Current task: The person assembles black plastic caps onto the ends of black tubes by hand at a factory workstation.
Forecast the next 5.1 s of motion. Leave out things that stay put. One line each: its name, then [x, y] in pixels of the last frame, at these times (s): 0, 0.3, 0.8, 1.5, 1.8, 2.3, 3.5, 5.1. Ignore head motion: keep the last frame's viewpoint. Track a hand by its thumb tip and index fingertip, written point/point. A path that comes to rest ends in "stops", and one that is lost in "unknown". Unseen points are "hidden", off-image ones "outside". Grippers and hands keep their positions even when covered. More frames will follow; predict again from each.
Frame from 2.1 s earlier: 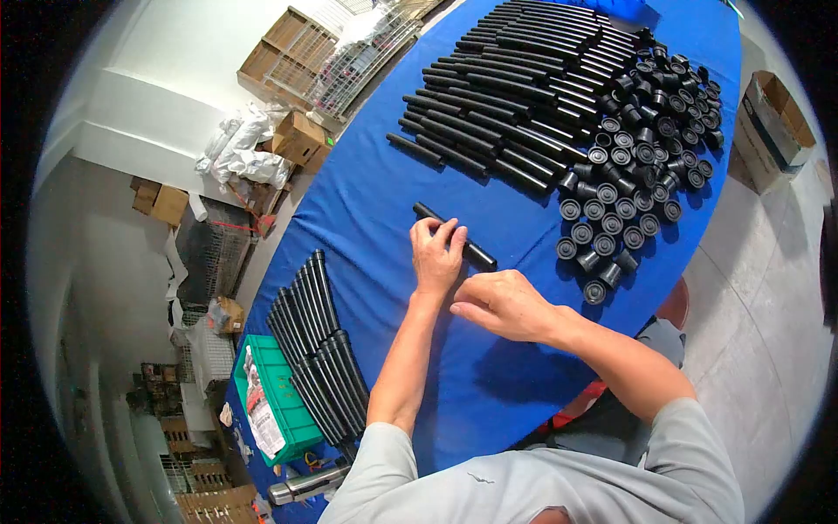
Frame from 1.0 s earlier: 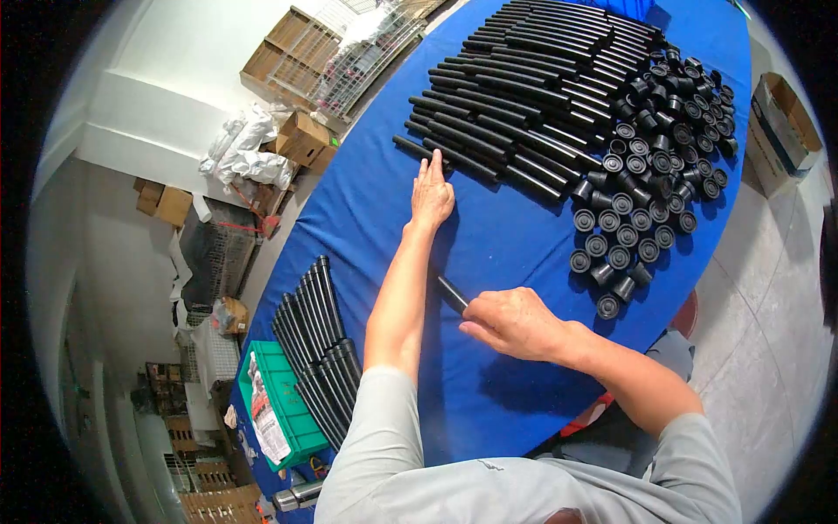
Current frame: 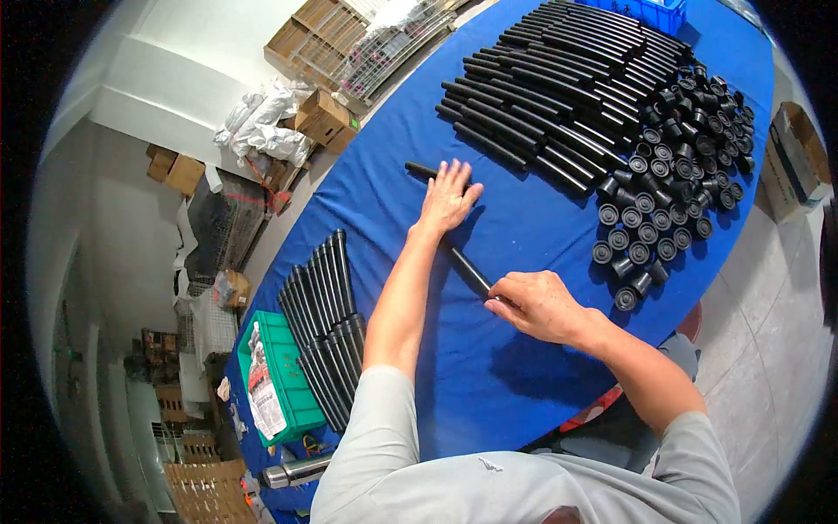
black plastic tube: [477, 279] [465, 266] [449, 277] [446, 269] stops
black plastic tube: [439, 177] [460, 209] [460, 268] [465, 265] stops
left hand: [479, 186]/[462, 162] [507, 237]/[492, 200] [494, 313]/[490, 283] [494, 305]/[483, 279] [543, 283]/[550, 260] [613, 277]/[628, 270] [492, 382]/[485, 374] [357, 463]/[351, 473]
right hand: [489, 306]/[499, 299] [492, 300]/[502, 293] [493, 313]/[497, 303] [500, 376]/[508, 362] [512, 437]/[515, 422] [517, 437]/[521, 418] [525, 296]/[515, 274] [527, 303]/[520, 276]

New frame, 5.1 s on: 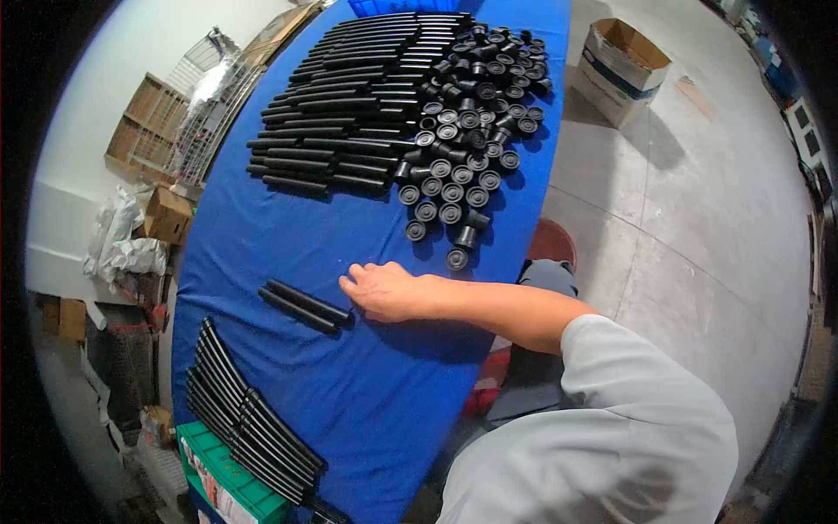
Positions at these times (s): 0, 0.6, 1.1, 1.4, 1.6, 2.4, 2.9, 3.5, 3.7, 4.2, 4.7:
black plastic tube: [297, 312] [297, 312] [297, 315] [291, 317] [281, 322] [334, 346] [352, 377] [347, 381] [346, 383] [334, 364] [373, 404]
black plastic cap: hidden hidden hidden [355, 294] [351, 286] [369, 277] stops
left hand: [337, 523]/outside [329, 446]/[334, 457] [295, 309]/[277, 308] [291, 313]/[271, 313] [273, 323]/[280, 310] [303, 361]/[317, 355] [311, 373]/[338, 355] [357, 399]/[354, 382] [350, 402]/[357, 386] [347, 373]/[324, 366] [370, 429]/[371, 410]
right hand: [371, 306]/[354, 286] [370, 298]/[361, 287] [367, 295]/[362, 287] [365, 293]/[356, 280] [358, 292]/[349, 276] [361, 344]/[309, 307] [363, 374]/[333, 373] [335, 384]/[312, 370] [335, 380]/[316, 366] [340, 370]/[318, 358] [371, 402]/[353, 405]

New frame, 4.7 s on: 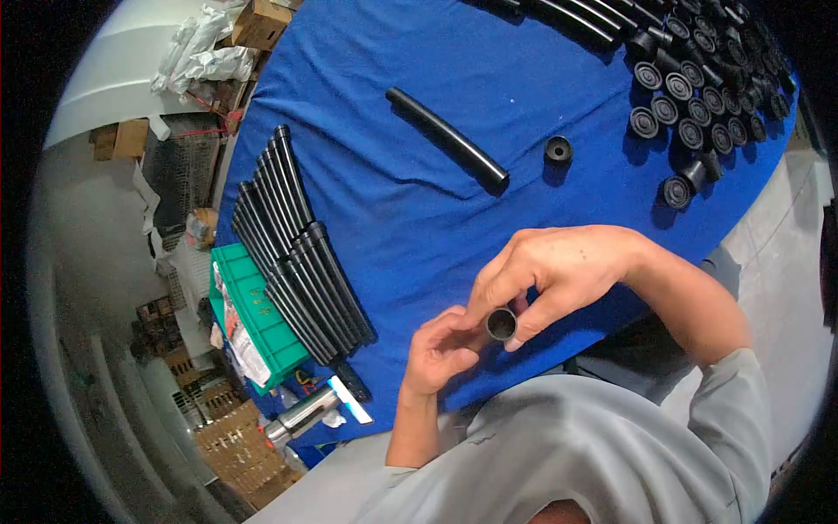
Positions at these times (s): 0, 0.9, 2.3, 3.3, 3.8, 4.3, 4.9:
black plastic tube: [495, 326] [455, 208] [403, 168] [398, 177] [400, 177] stops
black plastic cap: [558, 149] [558, 149] [509, 155] [494, 152] [496, 159] [500, 161] [493, 163]
left hand: [475, 358]/[481, 325] [421, 294]/[422, 275] [413, 165]/[418, 148] [438, 165]/[422, 151] [434, 167]/[422, 154] [443, 165]/[434, 154] [441, 162]/[439, 157]
right hand: [516, 349]/[481, 336] [488, 226]/[476, 191] [517, 174]/[504, 138] [482, 173]/[476, 138] [481, 180]/[470, 143] [490, 181]/[478, 148] [484, 183]/[471, 152]

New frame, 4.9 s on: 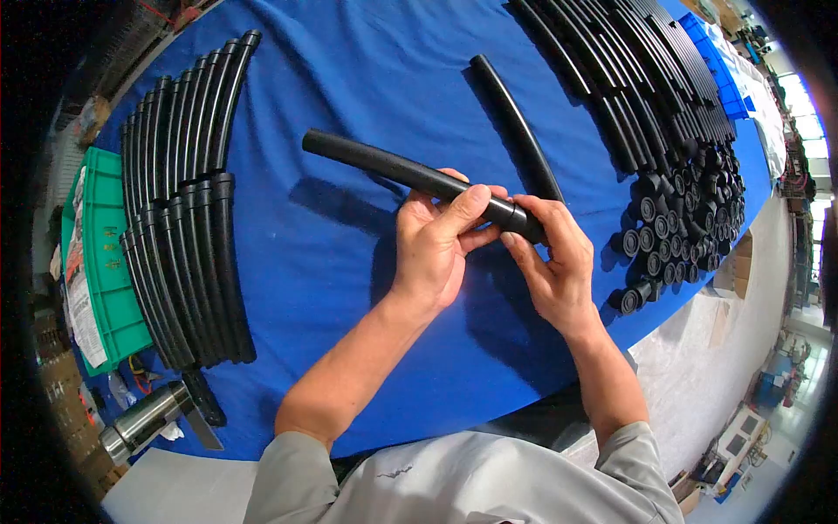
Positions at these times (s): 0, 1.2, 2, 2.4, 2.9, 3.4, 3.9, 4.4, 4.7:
black plastic tube: [416, 177] [441, 181] [445, 178] [461, 186] [464, 190] [467, 192] [476, 191] [465, 189] [467, 187]
black plastic cap: [526, 223] [550, 235] [547, 238] [567, 235] [572, 238] [574, 238] [572, 240] stops
left hand: [477, 192]/[469, 183] [443, 165]/[436, 154] [471, 185]/[463, 170] [446, 173]/[437, 152] [441, 175]/[436, 154] [440, 174]/[441, 156] [446, 170]/[442, 152] [439, 172]/[437, 155] [446, 174]/[445, 156]
right hand: [509, 237]/[519, 201] [513, 236]/[516, 214] [508, 239]/[519, 203] [513, 240]/[526, 202] [513, 241]/[530, 205] [518, 252]/[512, 219] [518, 245]/[542, 207] [517, 249]/[532, 211] [514, 243]/[530, 205]

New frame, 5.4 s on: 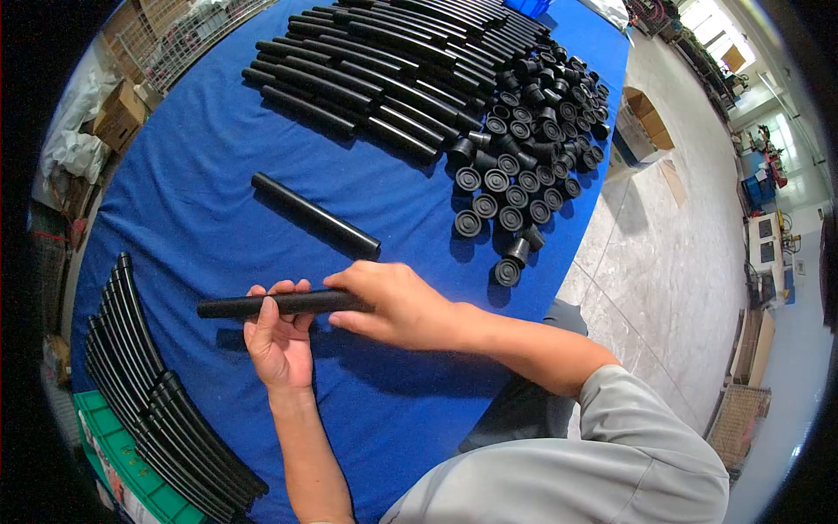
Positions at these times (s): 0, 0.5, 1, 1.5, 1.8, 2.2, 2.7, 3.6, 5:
right hand: [344, 317]/[329, 285] [340, 316]/[320, 282] [337, 317]/[326, 279] [342, 318]/[322, 282] [341, 317]/[324, 285] [339, 320]/[326, 287] [338, 315]/[328, 281] [350, 329]/[332, 302] [337, 322]/[324, 282]

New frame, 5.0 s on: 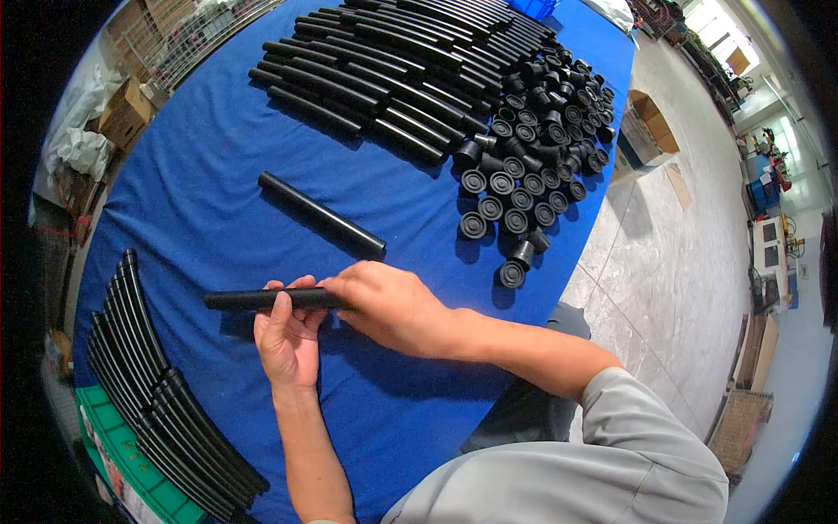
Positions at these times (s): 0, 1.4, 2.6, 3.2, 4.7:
black plastic tube: [288, 300] [289, 298] [284, 298] [231, 328] [121, 329]
black plastic cap: hidden hidden [379, 271] [267, 270] hidden
left hand: [279, 298]/[281, 281] [283, 302]/[276, 283] [217, 308]/[212, 296] [226, 368]/[205, 348] [127, 308]/[114, 307]
right hand: [342, 321]/[330, 281] [335, 316]/[330, 288] [348, 291]/[342, 280] [341, 335]/[327, 275] [362, 405]/[353, 383]

